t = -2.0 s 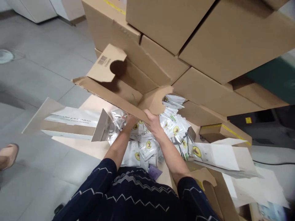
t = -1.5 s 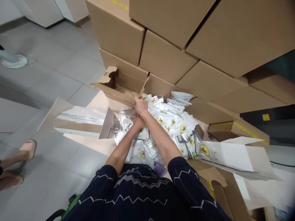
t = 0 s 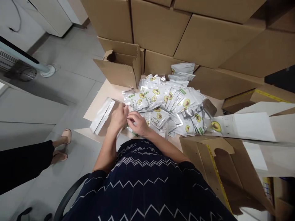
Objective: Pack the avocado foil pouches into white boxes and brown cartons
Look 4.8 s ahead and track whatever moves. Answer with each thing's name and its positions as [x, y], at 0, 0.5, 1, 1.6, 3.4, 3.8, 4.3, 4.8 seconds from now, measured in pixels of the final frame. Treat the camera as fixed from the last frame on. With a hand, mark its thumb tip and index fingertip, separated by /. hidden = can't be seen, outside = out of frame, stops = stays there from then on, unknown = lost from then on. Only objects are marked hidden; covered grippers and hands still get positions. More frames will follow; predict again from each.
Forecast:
white box with flaps: [105, 118] [108, 119] [108, 114] [108, 112] [110, 117] [115, 122] [112, 116] [111, 116]
avocado foil pouch: hidden hidden hidden [138, 125] [142, 127] [102, 107] [109, 131] [115, 134]
left hand: [128, 107]/[127, 107] [108, 124]/[110, 117] [102, 137]/[103, 119] [105, 131]/[101, 132] [110, 138]/[111, 136] [114, 138]/[112, 135] [114, 138]/[107, 133] [113, 137]/[113, 131]
right hand: [129, 120]/[125, 118] [118, 129]/[116, 121] [114, 118]/[113, 101] [135, 101]/[135, 96] [145, 122]/[146, 117] [118, 112]/[115, 106] [115, 131]/[114, 129] [111, 135]/[113, 135]

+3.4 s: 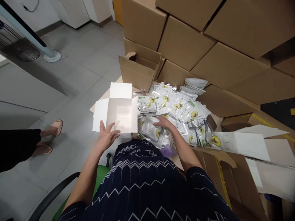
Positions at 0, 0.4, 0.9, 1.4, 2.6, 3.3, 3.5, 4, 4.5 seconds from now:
white box with flaps: [121, 113] [124, 119] [123, 112] stops
avocado foil pouch: [151, 129] [135, 99] [120, 127] [127, 131] hidden hidden hidden hidden hidden
avocado foil pouch: hidden hidden hidden hidden [148, 79] [121, 126] [124, 128] [129, 128] [129, 128]
left hand: [119, 134]/[119, 132] [122, 134]/[120, 132] [123, 135]/[117, 128] [123, 134]/[123, 127] [124, 133]/[126, 130] [123, 133]/[125, 130] stops
right hand: [155, 124]/[155, 120] [148, 107]/[144, 101] [127, 127]/[125, 126] [124, 130]/[125, 132] [158, 91]/[153, 87] [126, 125]/[126, 126] [127, 128]/[128, 128] [150, 107]/[147, 106] [154, 125]/[153, 116]

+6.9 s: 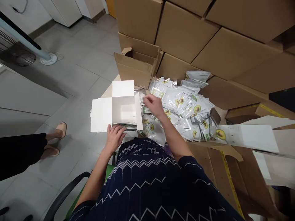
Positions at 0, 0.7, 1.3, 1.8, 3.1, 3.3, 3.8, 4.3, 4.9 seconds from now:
avocado foil pouch: hidden [156, 103] [141, 96] [121, 120] [126, 123] [126, 122] [127, 123] hidden hidden
avocado foil pouch: hidden hidden hidden [165, 102] [166, 100] [166, 98] [119, 106] [121, 117] [126, 120]
right hand: [143, 101]/[140, 102] [164, 106]/[164, 106] [158, 91]/[156, 86] [117, 115]/[115, 116] [162, 110]/[160, 101] [167, 101]/[165, 96] [130, 100]/[126, 100] [126, 116]/[125, 115] [131, 99]/[127, 101]

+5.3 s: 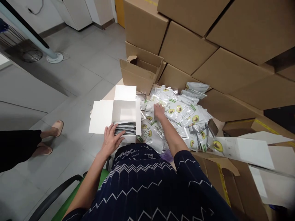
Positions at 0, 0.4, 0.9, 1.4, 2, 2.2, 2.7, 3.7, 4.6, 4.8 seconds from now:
avocado foil pouch: hidden hidden [143, 116] [142, 115] [148, 119] [160, 110] [121, 99] [127, 118] stops
avocado foil pouch: hidden hidden hidden hidden hidden hidden hidden [152, 105] [163, 106] [135, 94]
left hand: [123, 137]/[125, 132] [123, 137]/[125, 132] [120, 134]/[122, 130] [120, 134]/[122, 129] [120, 133]/[121, 130] [120, 133]/[122, 130] [120, 134]/[122, 130] [122, 116]/[125, 117] stops
right hand: [156, 112]/[155, 104] [159, 113]/[157, 108] [143, 120]/[139, 115] [143, 118]/[142, 117] [158, 119]/[155, 118] [169, 111]/[168, 111] [132, 98]/[130, 97] [155, 106]/[154, 108] [173, 113]/[169, 113] [147, 99]/[144, 100]

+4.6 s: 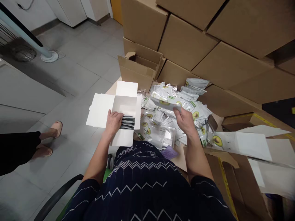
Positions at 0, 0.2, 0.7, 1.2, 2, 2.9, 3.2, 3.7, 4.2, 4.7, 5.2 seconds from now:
avocado foil pouch: [164, 103] [135, 91] [123, 109] [128, 113] [129, 113] hidden hidden hidden hidden hidden hidden
avocado foil pouch: [153, 133] [153, 133] hidden hidden [154, 133] [122, 104] [122, 106] [128, 111] [130, 111] [130, 112] hidden
avocado foil pouch: hidden hidden hidden hidden hidden [145, 127] [145, 127] [145, 127] [144, 126] [146, 128] [140, 90]
left hand: [122, 116]/[125, 116] [121, 116]/[123, 116] [120, 116]/[122, 115] [122, 116]/[124, 110] [122, 115]/[124, 111] [122, 115]/[123, 111] [121, 115]/[121, 108] [122, 115]/[123, 106] stops
right hand: [173, 109]/[169, 110] [148, 96]/[145, 97] [126, 108]/[125, 110] [129, 101]/[128, 103] [158, 133]/[158, 130] [125, 103]/[122, 101] [126, 107]/[123, 107] [130, 99]/[128, 99] [145, 127]/[151, 122] [148, 125]/[148, 124] [151, 94]/[147, 88]

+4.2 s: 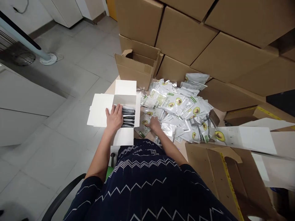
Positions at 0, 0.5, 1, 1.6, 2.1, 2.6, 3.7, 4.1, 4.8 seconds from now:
avocado foil pouch: [144, 125] [146, 127] [136, 88] [122, 104] [129, 108] [129, 109] hidden hidden hidden
avocado foil pouch: hidden hidden hidden [152, 99] [153, 100] [153, 101] [158, 95] [124, 98] [126, 104]
right hand: [145, 125]/[151, 120] [148, 124]/[148, 122] [148, 91]/[144, 85] [121, 105]/[121, 106] [139, 86]/[135, 88] [154, 109]/[155, 109] [162, 96]/[163, 94] [126, 95]/[124, 93] [138, 87]/[136, 87]

